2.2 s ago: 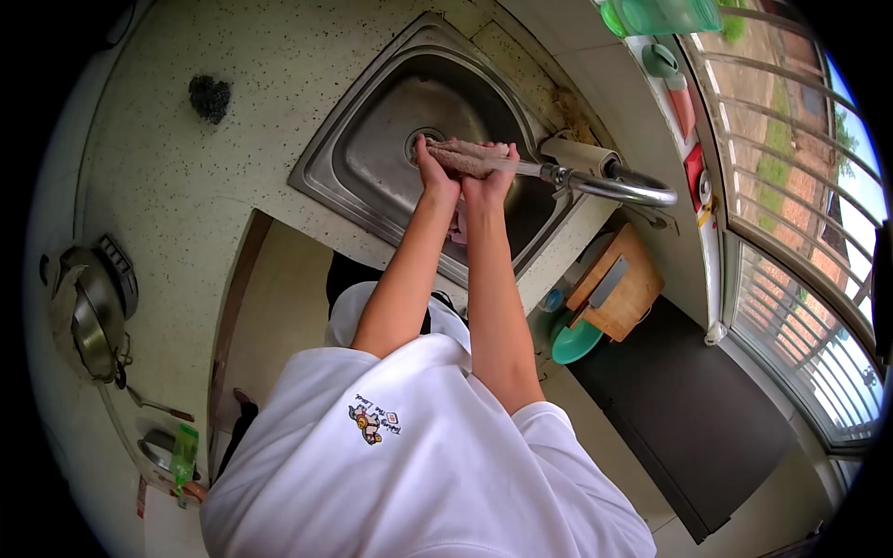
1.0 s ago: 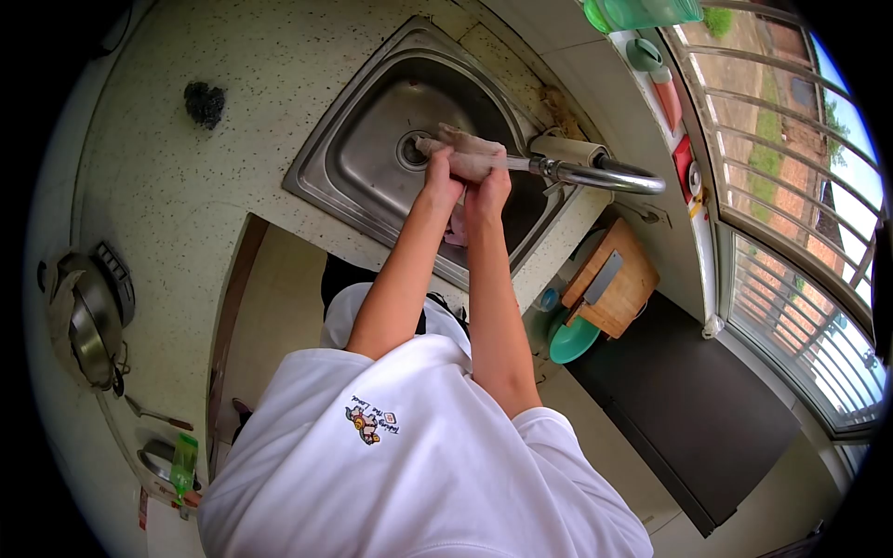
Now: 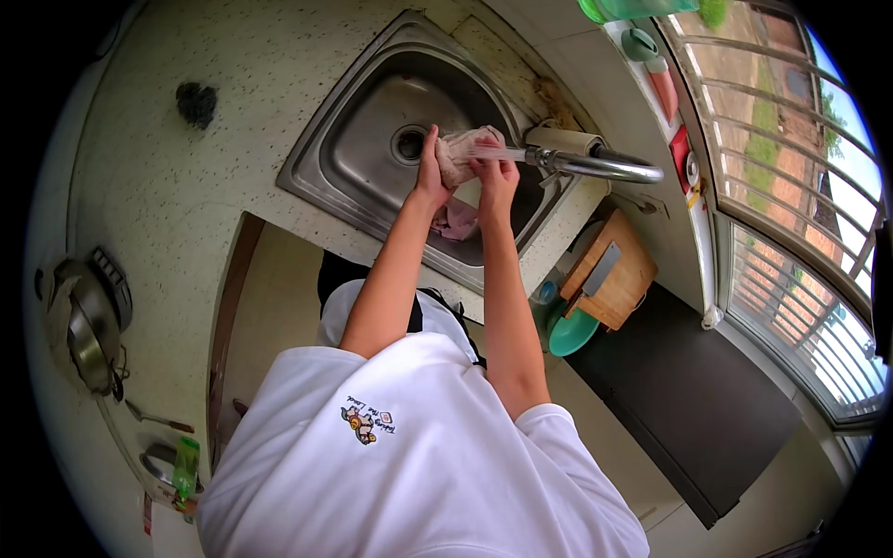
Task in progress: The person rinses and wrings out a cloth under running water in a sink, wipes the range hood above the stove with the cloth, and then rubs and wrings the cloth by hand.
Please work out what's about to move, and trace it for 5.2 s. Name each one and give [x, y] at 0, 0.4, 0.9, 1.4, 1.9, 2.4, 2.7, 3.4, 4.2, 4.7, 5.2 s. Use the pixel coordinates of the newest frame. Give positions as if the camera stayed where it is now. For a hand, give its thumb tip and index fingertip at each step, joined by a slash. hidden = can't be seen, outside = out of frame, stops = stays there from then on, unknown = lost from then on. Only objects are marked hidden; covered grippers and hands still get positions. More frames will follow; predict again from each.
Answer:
beige cloth: [463, 153] [460, 156] [444, 155] [455, 168] [455, 158] [448, 139] [461, 150] [459, 153] [449, 145] [451, 136] [442, 136]
left hand: [431, 126]/[475, 132] [418, 130]/[457, 135] [392, 134]/[427, 130] [425, 137]/[439, 155] [416, 144]/[436, 153] [418, 123]/[437, 116] [427, 139]/[443, 136] [435, 143]/[450, 147] [444, 140]/[458, 136] [431, 121]/[445, 117] [399, 124]/[430, 117]
right hand: [489, 149]/[487, 138] [507, 145]/[489, 140] [487, 136]/[474, 135] [478, 145]/[464, 155] [504, 140]/[483, 141] [486, 138]/[476, 137] [492, 141]/[482, 134] [475, 150]/[469, 146] [460, 166]/[460, 161] [478, 137]/[477, 129] [480, 130]/[465, 123]

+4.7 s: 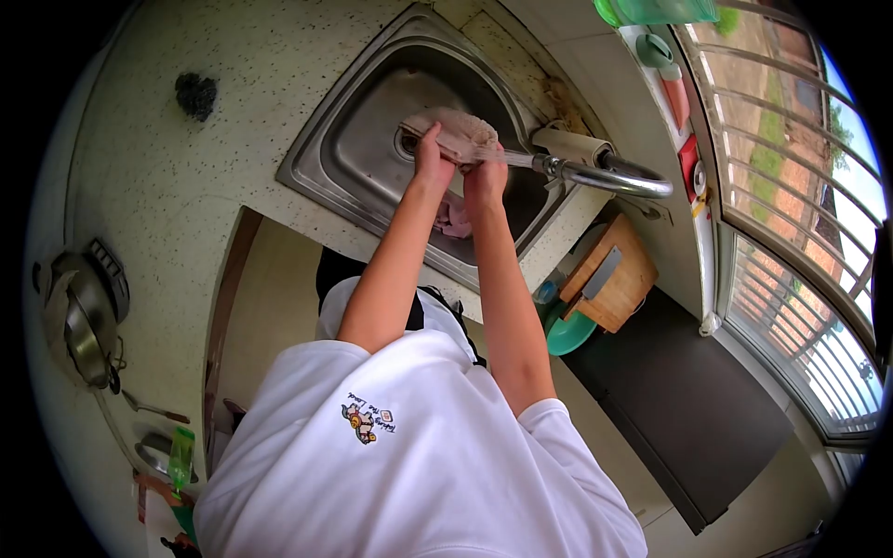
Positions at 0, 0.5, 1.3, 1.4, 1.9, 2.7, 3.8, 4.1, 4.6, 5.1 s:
beige cloth: [456, 135] [447, 135] [467, 147] [468, 146] [479, 148] [491, 172] [474, 197] [470, 216] [462, 209] [458, 214]
chrome faucet lever: [553, 184] [553, 184] [553, 184] [553, 184] [567, 189] [575, 183] stops
left hand: [436, 119]/[450, 115] [403, 121]/[435, 114] [445, 124]/[459, 128] [453, 124]/[463, 129] [488, 147]/[481, 146] [473, 156]/[490, 164] [464, 204]/[466, 183] [466, 191]/[469, 184] [445, 225]/[447, 204] [439, 219]/[443, 197]
right hand: [484, 138]/[483, 129] [486, 130]/[471, 123] [519, 170]/[506, 167] [540, 195]/[539, 192] [564, 191]/[557, 192] [478, 198]/[492, 169] [471, 220]/[481, 214] [461, 209]/[466, 220] [471, 220]/[479, 194] [462, 227]/[468, 211]

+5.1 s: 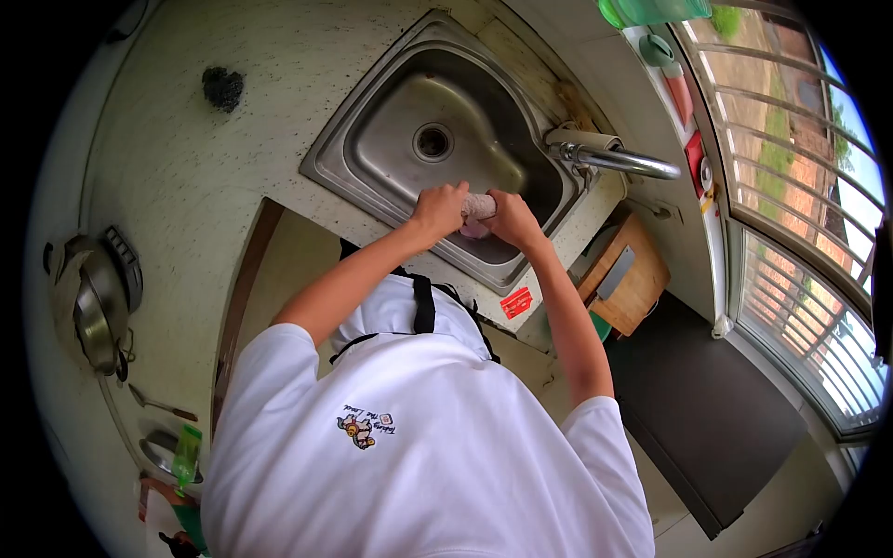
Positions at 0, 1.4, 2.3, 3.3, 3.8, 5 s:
beige cloth: [477, 206] [412, 172] [438, 333] [333, 521] [264, 517] [120, 451]
left hand: [459, 211]/[462, 190] [406, 184]/[411, 171] [422, 355]/[457, 332] [313, 515]/[307, 501] [277, 527]/[258, 509] [123, 456]/[119, 461]
right hand: [481, 219]/[487, 204] [454, 232]/[458, 225] [426, 268]/[402, 282] [339, 541]/[312, 538] [270, 530]/[260, 504] [110, 438]/[115, 435]

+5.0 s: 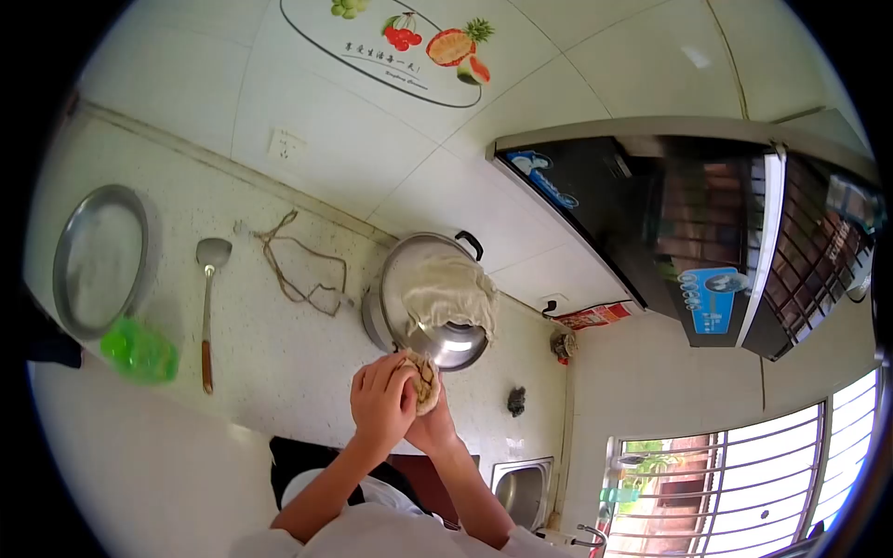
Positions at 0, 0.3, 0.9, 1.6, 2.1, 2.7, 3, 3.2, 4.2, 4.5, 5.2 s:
beige cloth: [421, 384] [414, 335] [610, 240] [589, 177] [583, 160] [590, 169] [584, 158] [580, 154] [580, 151] [561, 164] [591, 158]
left hand: [405, 382]/[410, 374] [402, 345]/[406, 327] [306, 358]/[307, 338] [393, 279]/[407, 264] [386, 327]/[393, 324] [356, 340]/[361, 337] [375, 338]/[377, 336] [385, 342]/[388, 340] [385, 351]/[389, 349] [394, 351]/[396, 348] [402, 334]/[405, 333]
right hand: [438, 370]/[403, 358] [436, 335]/[407, 324] [634, 243]/[636, 243] [579, 168]/[600, 177] [571, 153]/[600, 161] [587, 163]/[620, 174] [567, 156]/[604, 154] [563, 158]/[600, 149] [562, 162]/[599, 147] [546, 177]/[579, 163] [578, 167]/[627, 158]

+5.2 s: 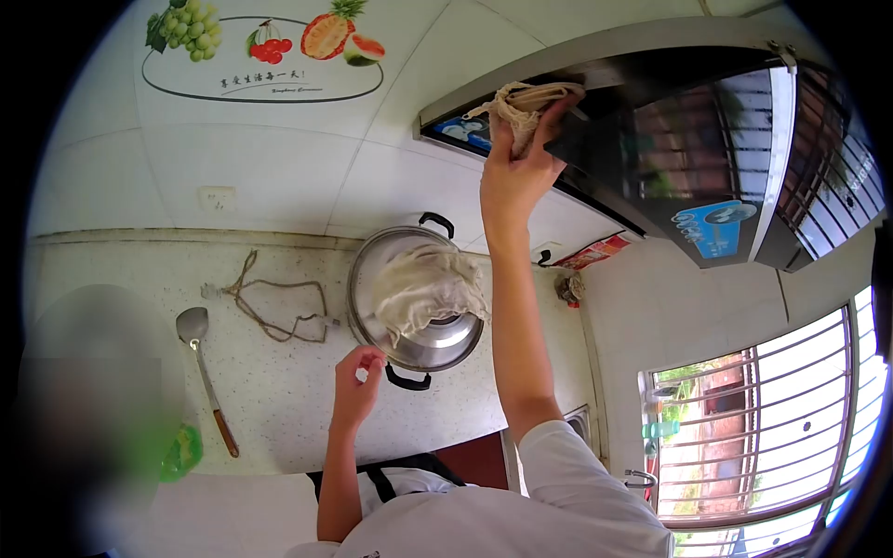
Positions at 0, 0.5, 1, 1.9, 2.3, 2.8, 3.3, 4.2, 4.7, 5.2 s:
beige cloth: [523, 109] [523, 111] [518, 113] [420, 260] [418, 341] [411, 357] [506, 157] [536, 174] [555, 186] [570, 188]
left hand: [379, 360]/[382, 358] [370, 363]/[374, 361] [369, 376]/[374, 374] [339, 382]/[343, 380] [350, 385]/[357, 362] [413, 375]/[379, 331] [395, 382]/[391, 363] [422, 386]/[429, 380] [406, 382]/[413, 375] [413, 384]/[420, 378]
right hand: [510, 124]/[570, 96] [499, 121]/[563, 99] [491, 129]/[551, 102] [449, 260]/[417, 224] [475, 331]/[403, 307] [407, 378]/[413, 324] [523, 154]/[519, 146] [549, 161]/[541, 159] [568, 172]/[565, 169] [588, 177]/[581, 177]

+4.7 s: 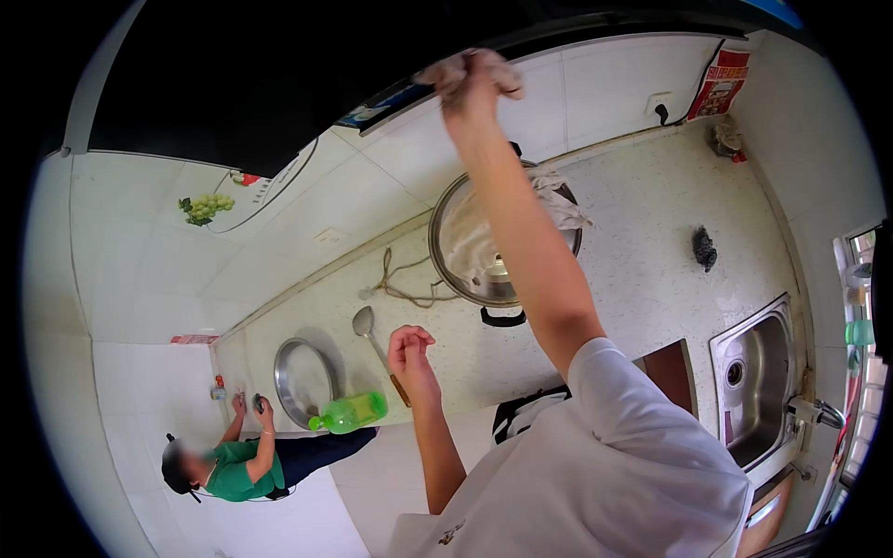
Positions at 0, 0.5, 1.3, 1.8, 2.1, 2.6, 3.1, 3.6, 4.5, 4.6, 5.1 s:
beige cloth: [469, 74] [464, 70] [537, 55] [446, 69] [606, 22] [514, 30] [621, 6] [689, 8] [778, 29] [776, 29] [784, 37]
left hand: [415, 337]/[416, 331] [406, 340]/[408, 335] [432, 335]/[442, 335] [453, 319]/[459, 316] [446, 329]/[452, 323] [497, 312]/[505, 311] [518, 306]/[524, 302] [579, 280]/[584, 279] [627, 266]/[625, 272] [618, 267]/[619, 272] [676, 244]/[681, 244]
right hand: [467, 50]/[460, 51] [477, 37]/[461, 50] [541, 33]/[525, 36] [441, 56]/[463, 46] [571, 4]/[565, 3] [520, 69]/[548, 27] [592, 4]/outside [679, 14]/[690, 12] unknown

